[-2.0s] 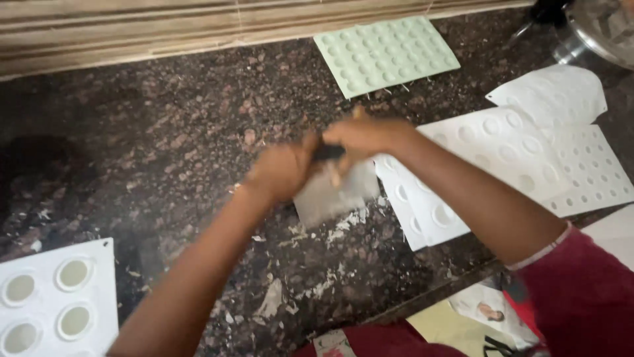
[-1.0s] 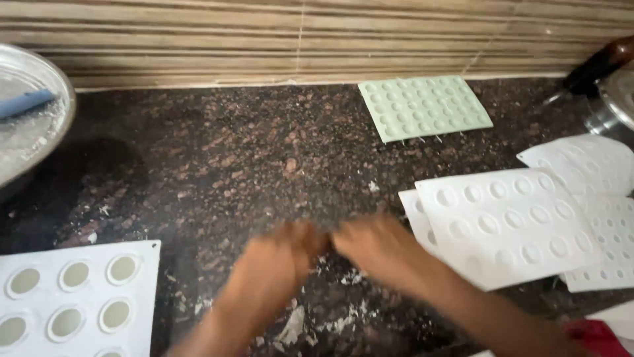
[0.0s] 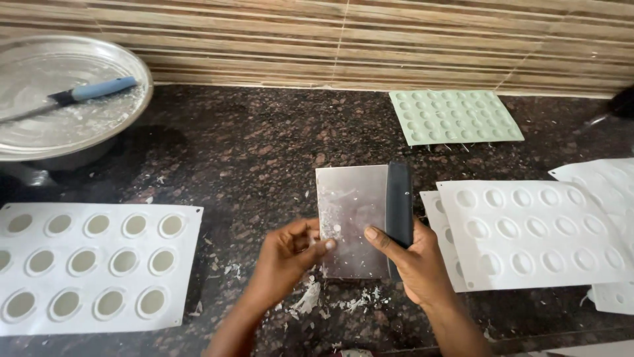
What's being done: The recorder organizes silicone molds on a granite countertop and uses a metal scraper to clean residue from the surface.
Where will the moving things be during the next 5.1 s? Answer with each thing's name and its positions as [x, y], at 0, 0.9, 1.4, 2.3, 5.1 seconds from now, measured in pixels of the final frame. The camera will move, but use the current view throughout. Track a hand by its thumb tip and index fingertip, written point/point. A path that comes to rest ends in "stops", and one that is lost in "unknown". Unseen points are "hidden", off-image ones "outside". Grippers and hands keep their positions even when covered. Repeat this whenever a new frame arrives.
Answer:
metal bench scraper with black handle: [363, 220] [349, 241] [361, 214] [314, 274] [287, 95]
left hand: [331, 243]/[331, 226] [294, 225]/[291, 211] [283, 253]/[286, 242] [255, 251]/[256, 233] unknown
right hand: [374, 234]/[376, 218] [364, 248]/[363, 233] [379, 214]/[375, 201] [358, 262]/[333, 260] [315, 98]/[298, 84]

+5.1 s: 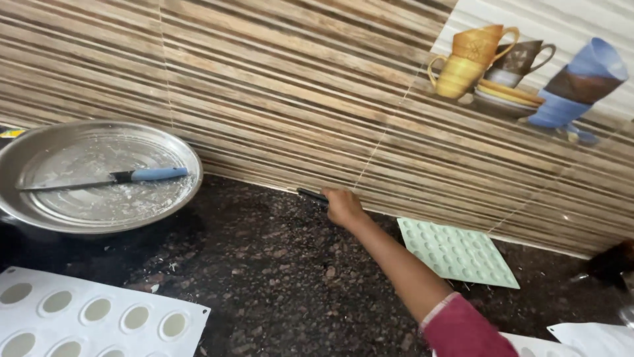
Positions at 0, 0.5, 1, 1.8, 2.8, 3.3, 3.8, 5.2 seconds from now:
metal bench scraper with black handle: [314, 203] [257, 307] [200, 233] outside outside outside [323, 356] [191, 269]
white silicone mold with filled round cavities: [84, 332] [84, 332] [84, 332] [84, 332] [84, 332] [84, 332] [48, 343] [58, 354]
right hand: [335, 208]/[323, 193] [294, 301]/[280, 294] [234, 231]/[221, 217] outside/[334, 356] outside/[262, 337] outside [330, 344]/[334, 325] [184, 261]/[183, 233]

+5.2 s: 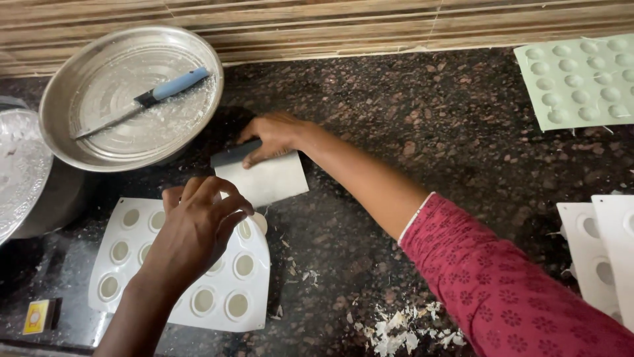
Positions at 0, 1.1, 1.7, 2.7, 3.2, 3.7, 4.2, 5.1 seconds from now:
metal bench scraper with black handle: [260, 176] [320, 236] [397, 331] [391, 318] stops
white silicone mold with filled round cavities: [180, 260] [184, 262] [166, 266] [189, 251] [197, 246] [197, 246] [212, 240] [249, 222]
left hand: [245, 217]/[245, 212] [242, 216]/[247, 211] [246, 217]/[248, 214] [98, 213]/[100, 203] [118, 205]/[120, 203] [115, 200]/[113, 199] [127, 194]/[125, 193] [159, 178]/[158, 177]
right hand: [248, 170]/[240, 142] [307, 235]/[305, 196] [386, 337]/[382, 293] [270, 223]/[274, 221] [266, 225]/[271, 221] [269, 224]/[272, 220] [291, 217]/[293, 212] [336, 190]/[337, 188]

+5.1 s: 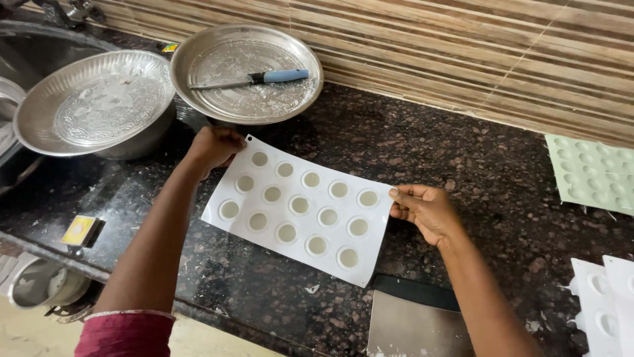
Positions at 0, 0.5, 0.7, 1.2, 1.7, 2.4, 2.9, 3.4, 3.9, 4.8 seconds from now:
white silicone mold with filled round cavities: [299, 205] [325, 201] [334, 199] [354, 191] [371, 183] [385, 180] [406, 167] [423, 157] [436, 145] [449, 141]
left hand: [245, 144]/[244, 143] [267, 142]/[266, 142] [276, 141]/[273, 139] [295, 135]/[293, 135] [313, 126]/[313, 129] [327, 123]/[327, 126] [347, 113]/[347, 115] [364, 105]/[362, 107] [381, 96]/[378, 97] [392, 91]/[390, 92]
right hand: [395, 193]/[392, 193] [419, 186]/[417, 187] [429, 182]/[426, 182] [448, 174]/[445, 174] [463, 165]/[460, 164] [477, 161]/[475, 162] [499, 148]/[497, 150] [512, 132]/[510, 135] [522, 124]/[522, 125] [529, 119]/[532, 121]

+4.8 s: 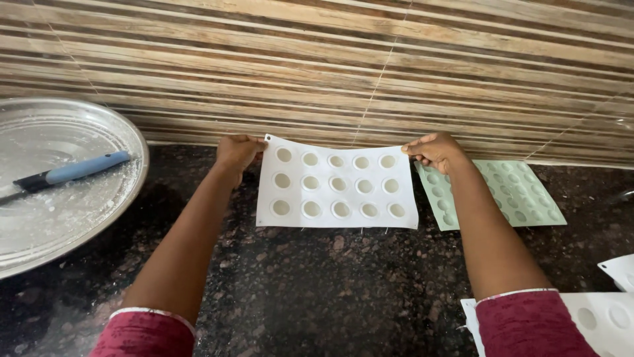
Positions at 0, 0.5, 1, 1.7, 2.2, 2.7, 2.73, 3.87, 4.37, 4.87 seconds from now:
metal bench scraper with black handle: hidden hidden hidden outside outside [306, 348] [312, 348] [371, 353] [359, 336] [397, 335]
left hand: [265, 145]/[262, 146] [269, 145]/[266, 146] [253, 212]/[243, 186] outside outside outside/[233, 354] outside/[230, 349] outside/[322, 356] unknown
right hand: [402, 150]/[406, 150] [404, 149]/[407, 149] [484, 164]/[482, 159] outside outside outside outside outside outside outside

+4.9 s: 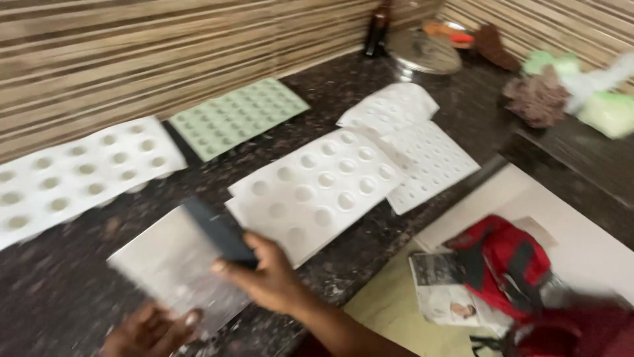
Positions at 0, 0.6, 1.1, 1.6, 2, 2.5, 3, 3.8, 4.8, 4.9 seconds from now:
metal bench scraper with black handle: [185, 266] [176, 279] outside outside outside outside outside outside outside outside
left hand: [192, 346]/[189, 334] [139, 322]/[137, 309] outside outside outside outside unknown
right hand: [216, 265]/[222, 258] [197, 280]/[216, 263] [126, 356]/[123, 355] outside outside outside outside outside outside outside

